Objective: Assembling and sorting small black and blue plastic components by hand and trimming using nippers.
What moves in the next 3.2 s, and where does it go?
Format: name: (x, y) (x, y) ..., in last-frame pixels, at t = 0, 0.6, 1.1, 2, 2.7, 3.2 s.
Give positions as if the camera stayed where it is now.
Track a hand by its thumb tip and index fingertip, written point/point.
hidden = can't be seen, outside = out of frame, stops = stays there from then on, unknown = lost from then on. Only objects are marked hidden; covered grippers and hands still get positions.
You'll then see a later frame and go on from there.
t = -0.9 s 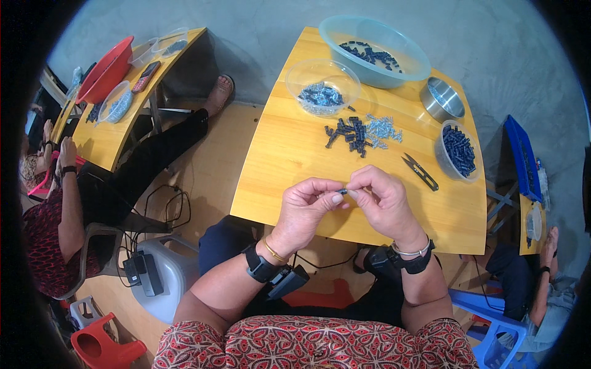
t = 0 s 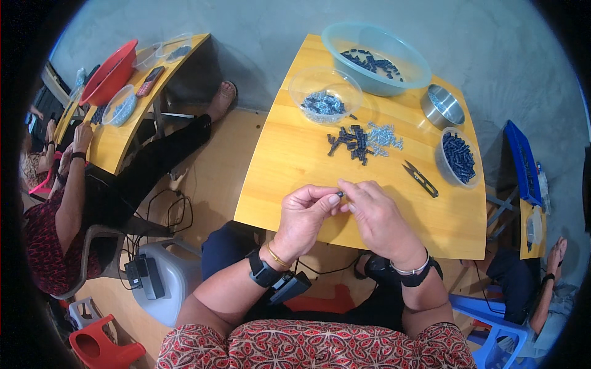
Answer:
left hand: (332, 200)/(335, 194) (334, 200)/(338, 196) (331, 195)/(337, 191) (328, 196)/(334, 191) (332, 201)/(338, 195) (333, 207)/(339, 208)
right hand: (354, 209)/(345, 186) (359, 205)/(357, 185) (365, 168)/(367, 163) (358, 194)/(353, 191) (351, 200)/(349, 200) (354, 211)/(346, 215)

